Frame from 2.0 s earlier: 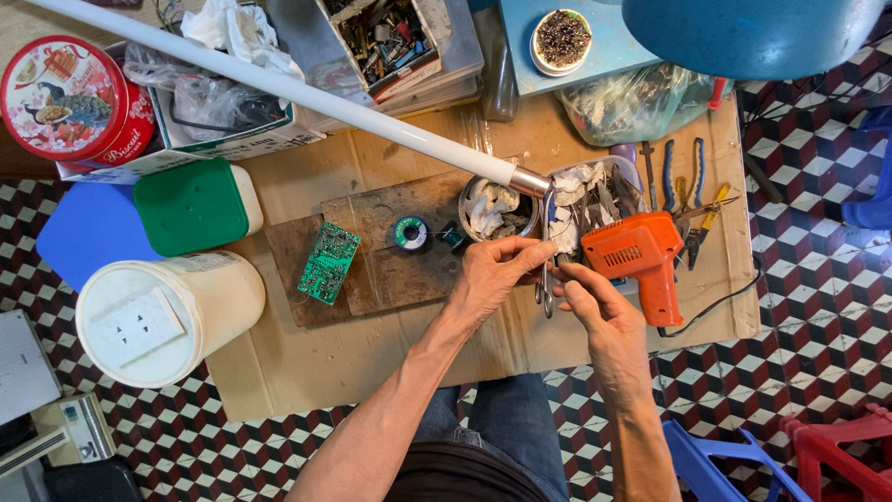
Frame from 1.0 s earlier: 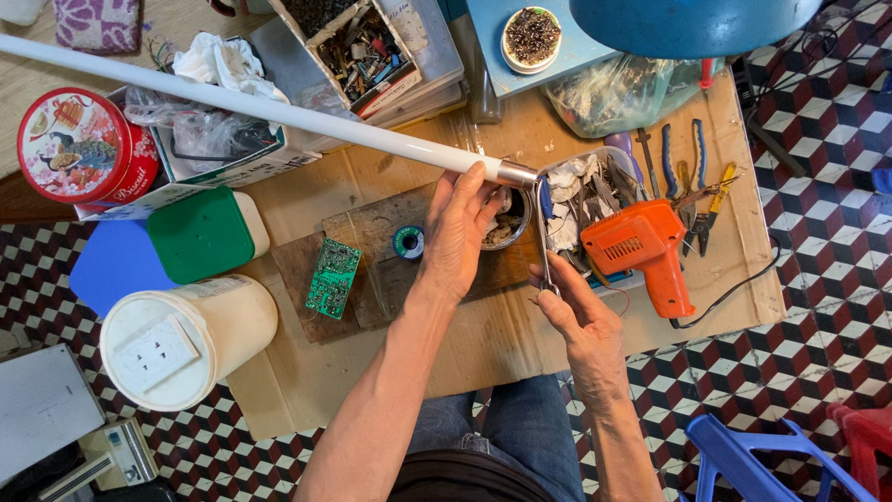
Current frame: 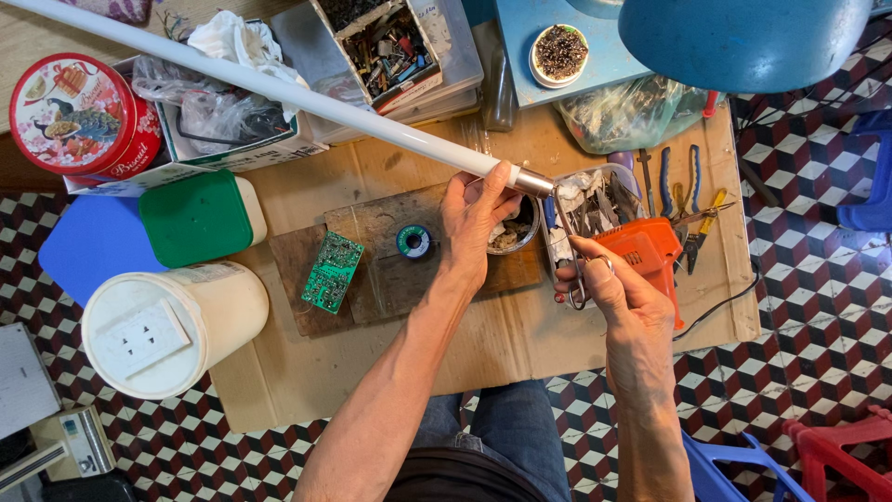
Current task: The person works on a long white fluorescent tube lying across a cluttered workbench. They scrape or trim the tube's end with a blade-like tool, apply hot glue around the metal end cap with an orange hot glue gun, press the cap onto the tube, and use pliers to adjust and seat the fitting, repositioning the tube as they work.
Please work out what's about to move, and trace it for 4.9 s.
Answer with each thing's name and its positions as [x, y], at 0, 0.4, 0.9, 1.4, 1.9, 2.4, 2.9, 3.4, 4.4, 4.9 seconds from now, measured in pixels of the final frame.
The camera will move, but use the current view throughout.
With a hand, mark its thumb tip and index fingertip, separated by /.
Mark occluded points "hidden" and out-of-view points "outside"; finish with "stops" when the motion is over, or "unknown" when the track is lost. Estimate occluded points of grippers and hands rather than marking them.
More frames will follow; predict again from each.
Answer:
metal scissor-handled forceps: [571, 247] [575, 249] [572, 252] [568, 253] [562, 251] [548, 259] [546, 261] [546, 261] [544, 272] [543, 271]
orange soldering gun: [644, 252] [644, 252] [644, 252] [644, 252] [644, 252] [644, 252] [644, 252] [644, 252] [631, 259] [686, 291]
left hand: [503, 165]/[496, 163] [501, 167]/[494, 164] [504, 183]/[502, 180] [536, 209]/[545, 230] [505, 169]/[509, 174] [497, 180]/[509, 180] [493, 182]/[507, 177] [545, 253]/[552, 262] stops
right hand: [595, 266]/[576, 243] [590, 269]/[574, 247] [577, 280]/[566, 252] [570, 285]/[561, 258] [561, 297]/[555, 264] [537, 321]/[538, 282] [535, 321]/[536, 283] [534, 321]/[537, 279] [628, 303]/[675, 268] [665, 313]/[692, 283]

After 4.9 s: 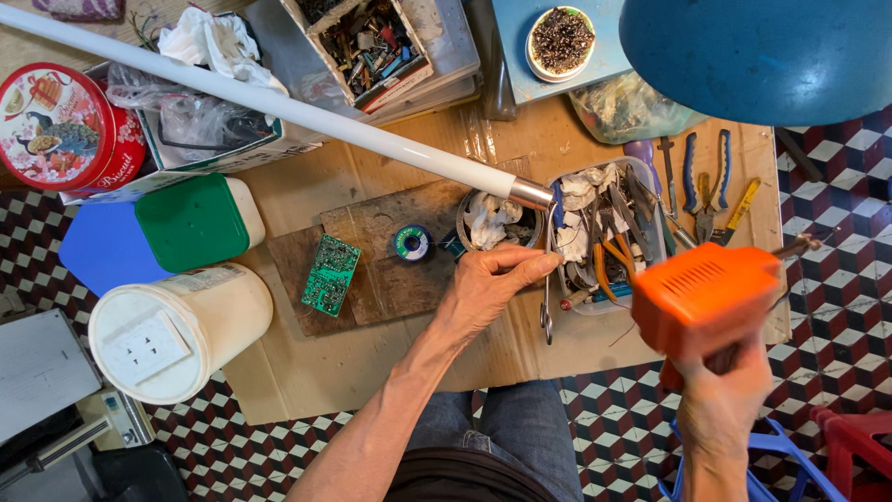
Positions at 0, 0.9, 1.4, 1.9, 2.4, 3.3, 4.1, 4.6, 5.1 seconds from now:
orange soldering gun: [704, 304] [676, 317] [687, 321] [676, 317] stops
right hand: [680, 324]/[713, 289] [597, 335]/[590, 315] [603, 326]/[605, 323] [597, 322]/[597, 321] [597, 314]/[599, 314] [596, 316]/[598, 316] [597, 315]/[599, 311] [597, 316]/[601, 318] [594, 319]/[598, 318]

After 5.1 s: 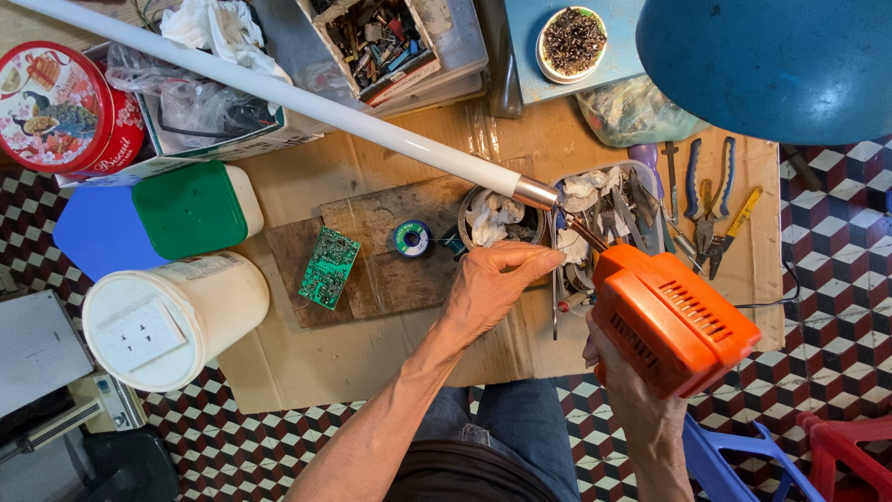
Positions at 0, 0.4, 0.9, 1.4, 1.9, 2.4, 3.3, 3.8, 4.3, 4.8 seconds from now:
metal scissor-handled forceps: [555, 275] [553, 275] [555, 276] [554, 276] [556, 280] [556, 282] [554, 286] [552, 287] [546, 285] [532, 266]
orange soldering gun: [673, 321] [672, 322] [682, 325] [682, 324] [680, 305] [676, 303] [701, 326] [699, 324] [700, 322] [716, 272]
left hand: [554, 262]/[556, 259] [553, 262]/[557, 257] [554, 262]/[557, 259] [554, 263]/[557, 259] [555, 266]/[562, 264] [552, 268]/[564, 267] [552, 266]/[574, 285] [549, 265]/[571, 286] [546, 266]/[566, 281] [527, 268]/[538, 265]
right hand: [592, 322]/[595, 321] [594, 322]/[596, 325] [596, 331]/[590, 327] [596, 330]/[592, 323] [621, 309]/[607, 291] [621, 310]/[599, 291] [620, 326]/[624, 299] [618, 324]/[627, 301] [618, 320]/[628, 299] [643, 277]/[636, 250]

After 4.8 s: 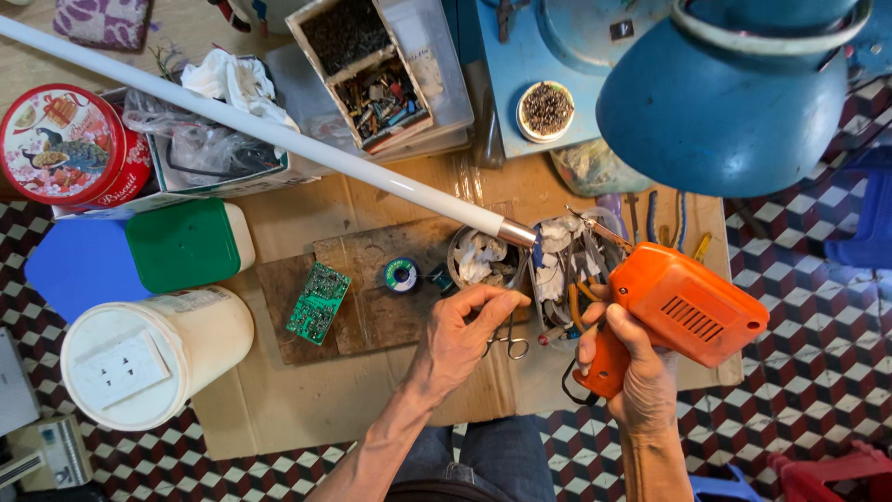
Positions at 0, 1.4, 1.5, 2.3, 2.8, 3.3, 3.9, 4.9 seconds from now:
metal scissor-handled forceps: [514, 301] [534, 327] [536, 320] [527, 309] stops
orange soldering gun: [677, 307] [713, 301] [717, 327] [627, 350] [630, 349] [633, 346] [636, 350] [657, 362]
left hand: [510, 303]/[520, 301] [536, 314]/[540, 301] [540, 309]/[543, 296] [528, 296]/[530, 290] stops
right hand: [615, 311]/[608, 288] [648, 292]/[639, 271] [648, 318]/[639, 300] [560, 351]/[560, 348] [562, 351]/[564, 347] [565, 349]/[568, 344] [567, 351]/[567, 349] [586, 360]/[588, 344]

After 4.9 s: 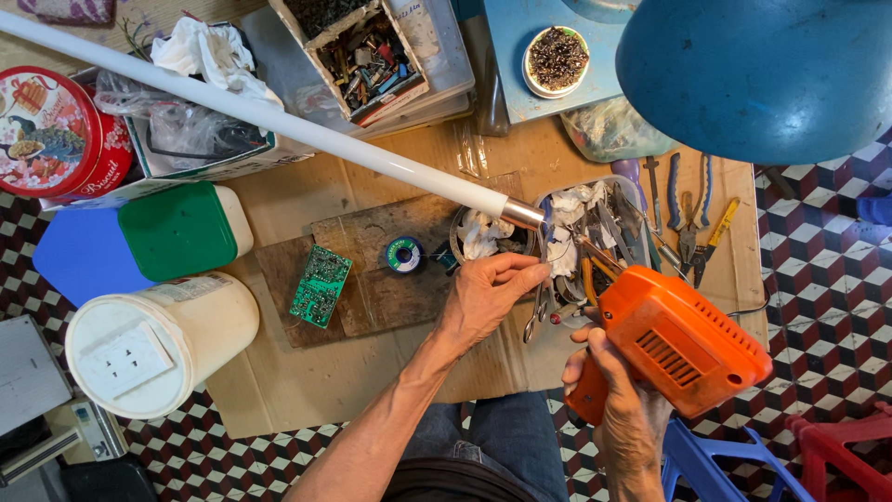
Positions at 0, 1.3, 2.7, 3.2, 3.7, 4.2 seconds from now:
orange soldering gun: [677, 340] [674, 345] [658, 336] stops
right hand: [601, 340]/[602, 322] [595, 348]/[599, 329] [583, 341]/[589, 329] stops

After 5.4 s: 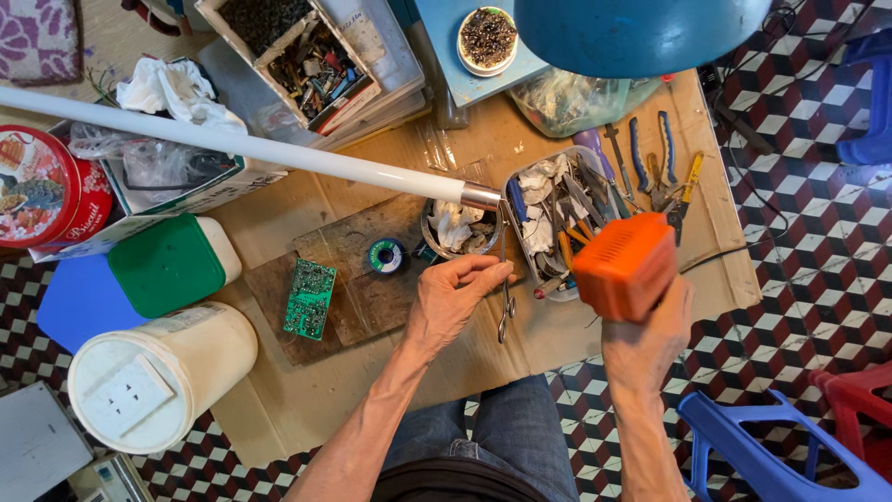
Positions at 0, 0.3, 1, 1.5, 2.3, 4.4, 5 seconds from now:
long white tube with metal end cap: [254, 148] [254, 148] [254, 148] [239, 144] [243, 131] [221, 124] [221, 124]
metal scissor-handled forceps: [505, 282] [497, 283] [524, 284] [544, 248] [565, 245] hidden [576, 254]
orange soldering gun: [626, 266] [581, 236] stops
round red biscuit tin: [42, 188] [42, 188] [42, 188] [42, 188] [42, 188] [84, 173] [83, 170]
left hand: [500, 271]/[507, 263] [492, 276]/[498, 269] [520, 273]/[523, 261] [401, 192]/[394, 181] [429, 153]/[429, 148] [53, 168]/[75, 170] [207, 230]/[216, 227]
right hand: [605, 287]/[650, 266] [590, 268]/[626, 230] [519, 303]/[519, 271] [539, 273]/[531, 247] [557, 257]/[554, 240] unknown

